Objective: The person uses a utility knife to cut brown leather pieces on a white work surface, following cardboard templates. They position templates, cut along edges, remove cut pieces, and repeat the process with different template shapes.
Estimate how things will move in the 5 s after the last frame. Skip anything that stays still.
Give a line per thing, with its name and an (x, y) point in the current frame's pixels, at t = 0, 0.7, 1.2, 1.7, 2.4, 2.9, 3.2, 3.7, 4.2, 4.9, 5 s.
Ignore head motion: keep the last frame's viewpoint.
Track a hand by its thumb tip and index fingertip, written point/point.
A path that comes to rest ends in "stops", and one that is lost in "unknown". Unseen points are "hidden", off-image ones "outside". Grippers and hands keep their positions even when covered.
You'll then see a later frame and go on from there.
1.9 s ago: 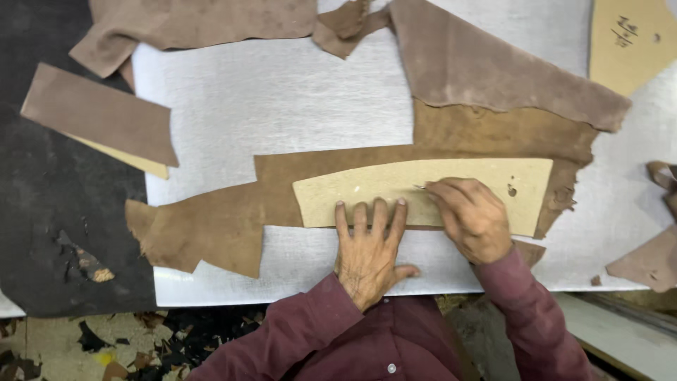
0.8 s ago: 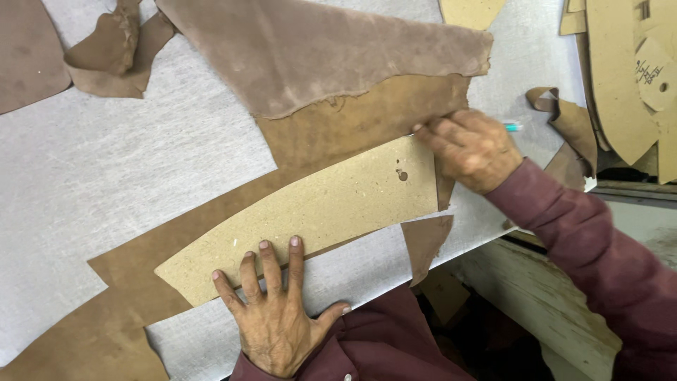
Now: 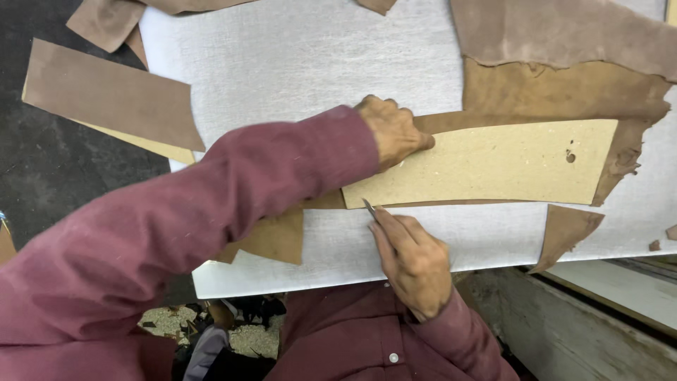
teal utility knife: (377, 215) (364, 223) (462, 301) (571, 244) (593, 205) (572, 207) (596, 203) (493, 234) (479, 263) (654, 309) outside
long curved cardboard template: (481, 164) (481, 164) (481, 164) (402, 82) (352, 68) stops
long curved brown leather panel: hidden hidden hidden (444, 165) (444, 165) (451, 174) (462, 172) (478, 167) (519, 178) (428, 140) (422, 143)
left hand: (399, 146)/(424, 144) (399, 163)/(446, 148) (398, 214)/(417, 146) (303, 170)/(289, 92) (404, 210)/(408, 203) (399, 230)/(398, 223) (386, 222)/(388, 203) (418, 184)/(408, 135) (451, 206)/(445, 191) (369, 159)/(365, 150) (371, 172)/(367, 160)
right hand: (380, 226)/(385, 208) (365, 237)/(366, 215) (457, 282)/(468, 265) (552, 227)/(575, 213) (582, 192)/(597, 187) (557, 188)/(579, 187) (581, 186)/(590, 191) (482, 223)/(487, 211) (467, 231)/(457, 235) outside outside

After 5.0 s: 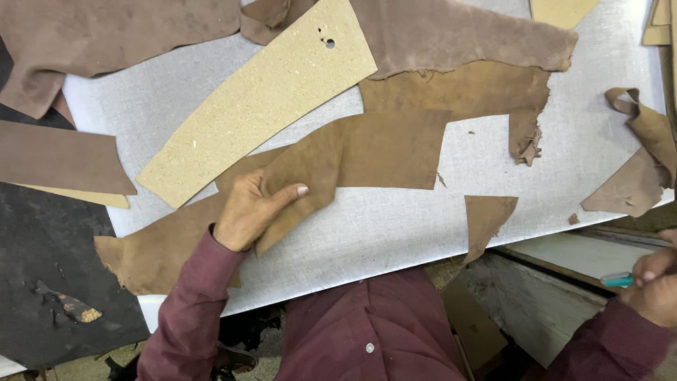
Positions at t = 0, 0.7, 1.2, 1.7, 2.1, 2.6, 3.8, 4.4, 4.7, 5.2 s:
teal utility knife: (624, 279) (430, 169) (428, 157) (364, 144) (363, 180) (422, 190) hidden outside outside (379, 261)
long curved brown leather panel: (344, 157) (312, 215) (290, 180) (290, 180) (290, 180) (290, 180) (378, 178) outside outside outside
long grey-brown suede panel: (116, 34) (116, 34) (116, 34) (124, 23) (153, 19) (298, 219) (388, 171) outside outside outside
left hand: (301, 190)/(299, 179) (231, 226)/(230, 223) (159, 54)/(139, 28) (120, 37)/(85, 1) (189, 119)/(204, 83) (225, 237)/(227, 212) (262, 206)/(276, 189) outside (6, 15)/outside (251, 156)/(209, 95)
right hand: (674, 231)/(656, 227) (402, 180)/(401, 161) (410, 148)/(419, 118) (340, 134)/(345, 105) (325, 169)/(337, 115) (395, 197)/(390, 188) (483, 104)/(490, 96) outside outside (356, 253)/(355, 235)

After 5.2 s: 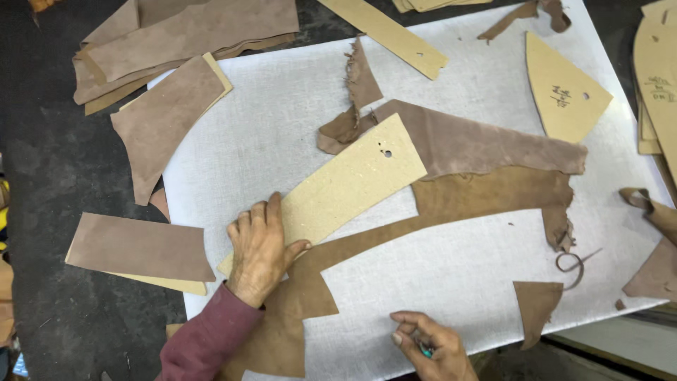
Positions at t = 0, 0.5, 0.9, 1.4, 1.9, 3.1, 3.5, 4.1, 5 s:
teal utility knife: (424, 348) (454, 353) outside outside outside (532, 207) (423, 301) (439, 284) (463, 359)
long curved cardboard template: (330, 194) (465, 226) (573, 378) outside hidden hidden hidden hidden hidden
large irregular brown leather hide: (471, 193) (471, 193) (471, 193) (471, 193) (471, 193) (415, 234) (441, 232) (428, 226) (440, 229)
left hand: (306, 243)/(276, 192) (361, 248)/(370, 229) (457, 333)/(464, 300) (437, 305)/(434, 257) outside/(454, 364) (318, 340)/(307, 318) (379, 314)/(354, 271) (309, 262)/(291, 232) (446, 312)/(406, 244)
right hand: (400, 339)/(396, 319) (431, 338)/(438, 300) outside outside (518, 380)/(519, 374) (503, 211)/(511, 204) (417, 287)/(408, 256) (409, 294)/(437, 243) (446, 352)/(434, 348)

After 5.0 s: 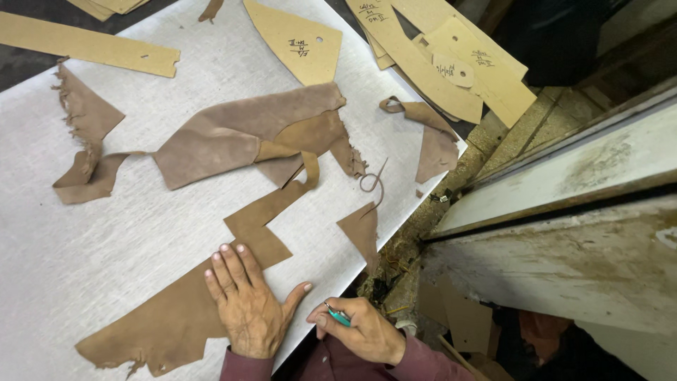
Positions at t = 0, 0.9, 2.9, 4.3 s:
teal utility knife: (337, 315) (372, 216) (385, 214) (450, 95)
left hand: (309, 284)/(238, 247) (241, 298)/(159, 310) unknown
right hand: (318, 321)/(312, 323) (355, 226)/(358, 226) (363, 216)/(369, 217) (435, 114)/(459, 79)

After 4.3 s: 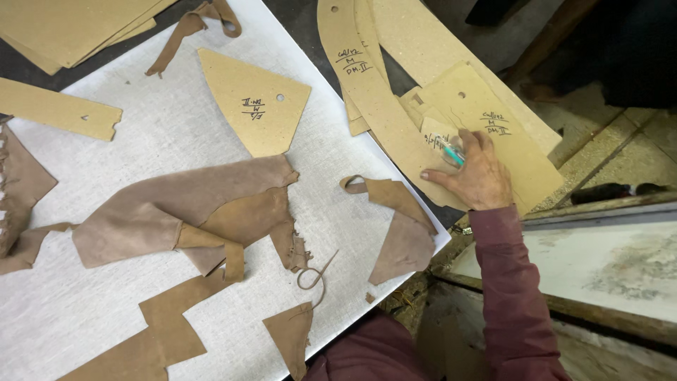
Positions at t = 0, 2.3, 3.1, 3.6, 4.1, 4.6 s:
teal utility knife: (452, 155) hidden (225, 332) (218, 336) (238, 324) outside
bunch of small cardboard templates: (444, 138) (330, 236) (310, 244) stops
small rectangular cardboard template: hidden (346, 243) (126, 359) (123, 363) (102, 375) (93, 380)
right hand: (429, 176)/(468, 134) (349, 270)/(348, 258) (221, 332)/(216, 317) (217, 333)/(208, 321) (231, 334)/(232, 313) outside

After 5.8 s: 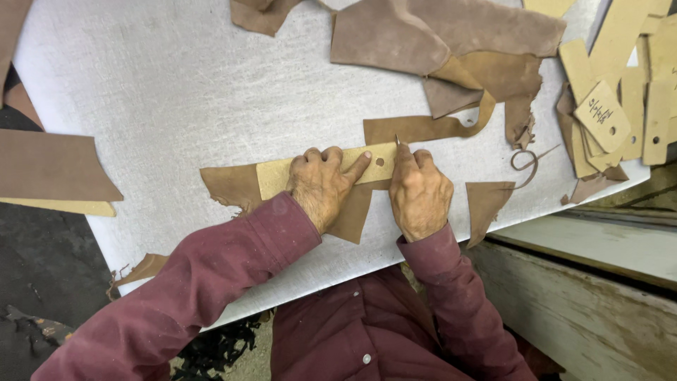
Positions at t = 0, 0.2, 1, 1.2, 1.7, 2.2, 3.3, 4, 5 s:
teal utility knife: (400, 148) (405, 177) (385, 152) (495, 140) (285, 213) (282, 216) (359, 253) (356, 239) (360, 242)
large irregular brown leather hide: (400, 129) (400, 129) (400, 129) (424, 127) stops
small rectangular brown leather strip: hidden hidden hidden hidden hidden hidden (304, 149) outside (21, 274)
left hand: (327, 195)/(366, 155) (330, 197)/(366, 157) (388, 258)/(349, 184) (386, 260)/(349, 182) (344, 146)/(369, 144) (348, 163)/(373, 157) (277, 125)/(269, 127) outside (91, 300)/(26, 289)
right hand: (404, 161)/(406, 144) (411, 194)/(411, 178) (364, 162)/(341, 146) (456, 142)/(436, 131) (279, 211)/(282, 198) (286, 232)/(285, 213) (326, 247)/(332, 210) (333, 236)/(339, 200) (343, 234)/(350, 201)

